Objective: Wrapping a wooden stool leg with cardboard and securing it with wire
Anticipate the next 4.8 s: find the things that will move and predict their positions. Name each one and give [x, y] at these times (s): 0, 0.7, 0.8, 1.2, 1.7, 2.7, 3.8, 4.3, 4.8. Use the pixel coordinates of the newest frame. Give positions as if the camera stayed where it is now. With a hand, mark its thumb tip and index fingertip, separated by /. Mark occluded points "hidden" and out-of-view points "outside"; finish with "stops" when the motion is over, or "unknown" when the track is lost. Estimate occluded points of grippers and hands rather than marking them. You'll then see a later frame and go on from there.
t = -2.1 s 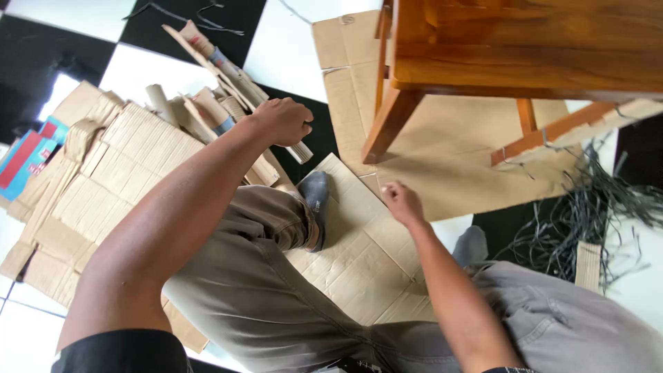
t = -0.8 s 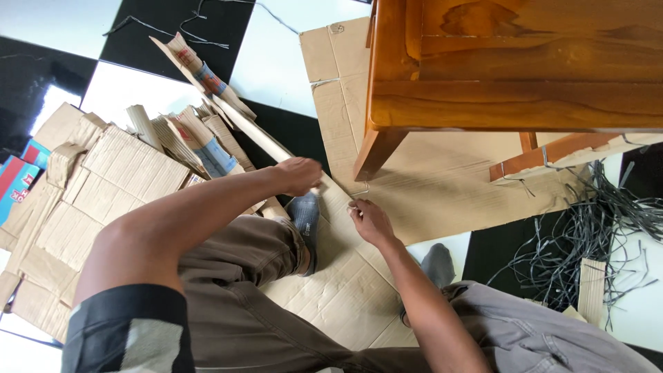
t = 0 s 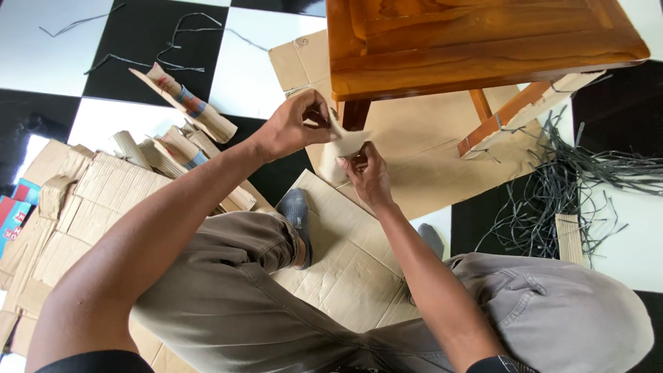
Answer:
dark tie wire: hidden hidden hidden hidden hidden hidden hidden [412, 190] [362, 166]
left hand: [333, 136]/[324, 118] [358, 140]/[340, 113] [361, 141]/[340, 121] [358, 140]/[338, 112] [351, 155]/[333, 114] [332, 188]/[320, 170] [423, 200]/[417, 191] [400, 185]/[416, 178] [337, 166]/[333, 167]
right hand: [338, 159]/[355, 156] [340, 153]/[356, 140] [338, 155]/[352, 139] [341, 154]/[359, 136] [339, 158]/[360, 143] [352, 170]/[373, 160] [452, 249]/[460, 246] [405, 191]/[406, 185] [370, 169]/[367, 163]

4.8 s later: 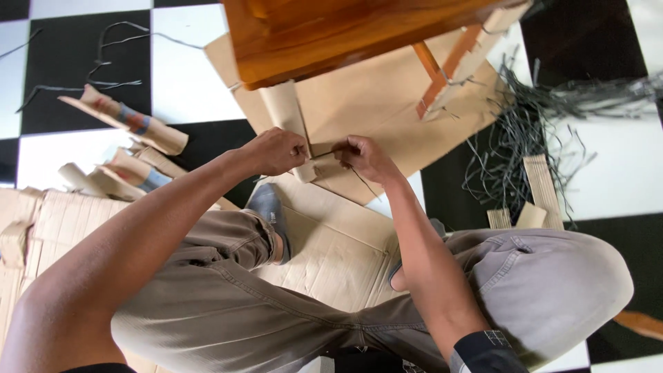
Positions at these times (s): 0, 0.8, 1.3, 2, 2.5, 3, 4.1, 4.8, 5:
curved cardboard strip: [288, 122] [295, 126] [291, 127] [291, 131] [282, 130] [272, 128] [259, 128] [246, 149] [246, 149]
dark tie wire: [329, 153] [333, 113] [345, 91] [325, 108] [316, 99] [257, 75] [279, 106] [287, 120] [287, 122]
left hand: [303, 158]/[300, 160] [298, 123]/[281, 99] [301, 126]/[286, 100] [306, 124]/[296, 98] [289, 123]/[289, 99] [256, 67]/[267, 70] [262, 108]/[265, 109] [282, 126]/[283, 127] [287, 129]/[287, 129]
right hand: [338, 155]/[334, 149] [354, 118]/[356, 121] [376, 85]/[385, 98] [313, 111]/[309, 107] [280, 117]/[309, 96] [280, 120]/[301, 94] [279, 110]/[301, 107] [293, 130]/[293, 130] [289, 137]/[285, 138]

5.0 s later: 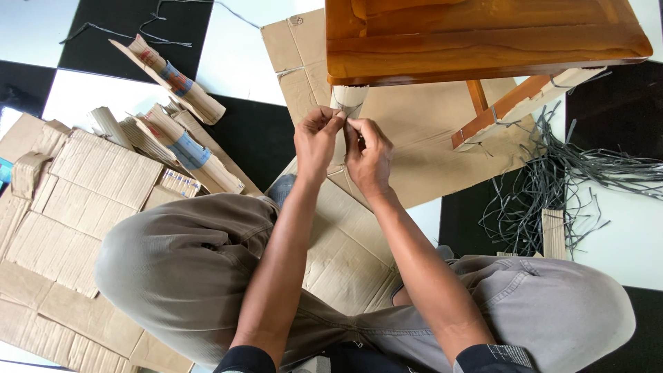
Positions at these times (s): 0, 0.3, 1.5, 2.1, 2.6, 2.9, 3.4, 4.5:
left hand: [342, 116]/[342, 116] [344, 121]/[342, 121] [345, 142]/[343, 136] [337, 114]/[338, 118] [340, 117]/[338, 124] [341, 117]/[342, 120] [340, 127]/[338, 130] [340, 111]/[345, 118]
right hand: [348, 123]/[344, 123] [339, 135]/[337, 140] [341, 117]/[343, 119] [346, 133]/[345, 134] [350, 140]/[349, 140] [346, 132]/[353, 118] [345, 126]/[342, 121] [346, 123]/[346, 124]

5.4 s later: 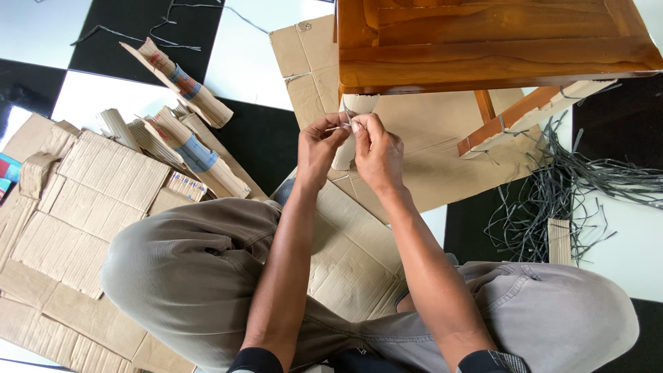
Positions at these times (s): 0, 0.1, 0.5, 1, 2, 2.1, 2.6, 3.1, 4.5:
left hand: [352, 130]/[351, 118] [353, 128]/[350, 119] [340, 113]/[337, 115] [336, 100]/[334, 105] [328, 113]/[329, 118] [331, 114]/[333, 118] [349, 125]/[347, 126] [351, 138]/[349, 132] [317, 110]/[343, 118]
right hand: [354, 126]/[353, 124] [355, 125]/[353, 123] [356, 124]/[355, 120] [359, 129]/[354, 124] [359, 127]/[354, 123] [357, 128]/[353, 125] [351, 141]/[348, 142] [350, 122]/[347, 125] [348, 123]/[347, 122]

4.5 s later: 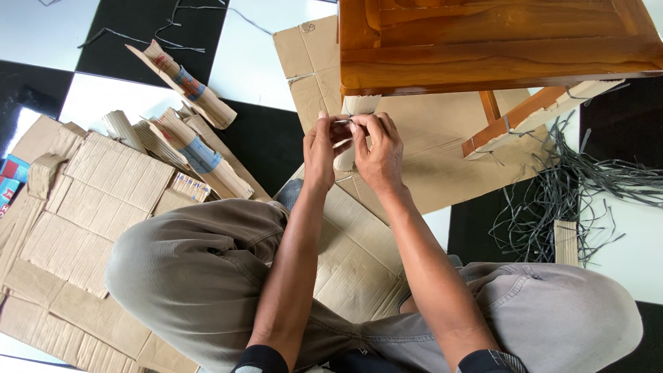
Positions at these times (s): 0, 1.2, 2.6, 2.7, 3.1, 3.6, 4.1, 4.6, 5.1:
curved cardboard strip: [351, 126] [351, 126] [351, 126] [351, 126] [351, 126] [351, 126] [351, 126] [376, 122] [429, 129]
dark tie wire: [350, 118] [352, 117] [351, 118] [351, 118] [350, 116] [356, 114] [353, 113] [376, 108] [438, 118]
large flat cardboard sheet: [414, 119] [414, 119] [414, 119] [414, 119] [414, 119] [414, 119] [414, 119] [422, 115] [444, 113]
left hand: [322, 111]/[347, 118] [345, 118]/[350, 122] [347, 127]/[346, 119] [347, 126]/[347, 119] [343, 120]/[345, 115] [340, 111]/[343, 106] [326, 76]/[328, 53] [362, 71]/[352, 50] [439, 61]/[420, 57]
right hand: [352, 124]/[352, 123] [355, 121]/[356, 122] [353, 125]/[349, 121] [352, 124]/[350, 121] [355, 123]/[356, 119] [359, 125]/[363, 123] [464, 96]/[494, 81] [483, 75]/[510, 58] [539, 64]/[588, 54]

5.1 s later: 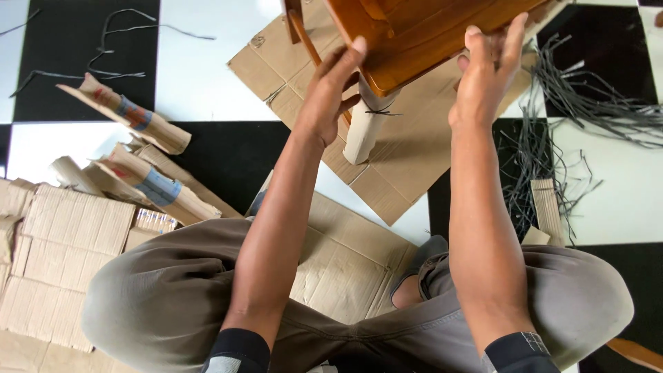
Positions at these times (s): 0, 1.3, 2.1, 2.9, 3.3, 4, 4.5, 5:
curved cardboard strip: [366, 127] [376, 118] stops
wooden stool: [430, 29] [378, 27] stops
dark tie wire: [377, 112] [393, 104] stops
large flat cardboard sheet: [392, 99] [379, 83] stops
dark tie wire: hidden hidden hidden [454, 181] [432, 195] [448, 172] [388, 182] [359, 171]
left hand: [358, 54]/[350, 46] [356, 125]/[347, 119] [339, 196]/[334, 196] [356, 202]/[356, 200] [356, 198]/[354, 195] [355, 200]/[352, 197] [355, 178]/[355, 179] [353, 181]/[354, 180]
right hand: [473, 33]/[523, 13] [470, 78]/[459, 76] [384, 199]/[385, 198] [439, 201]/[441, 196] [407, 200]/[409, 194] [431, 198]/[438, 189] [371, 188]/[370, 179] [355, 198]/[354, 196]

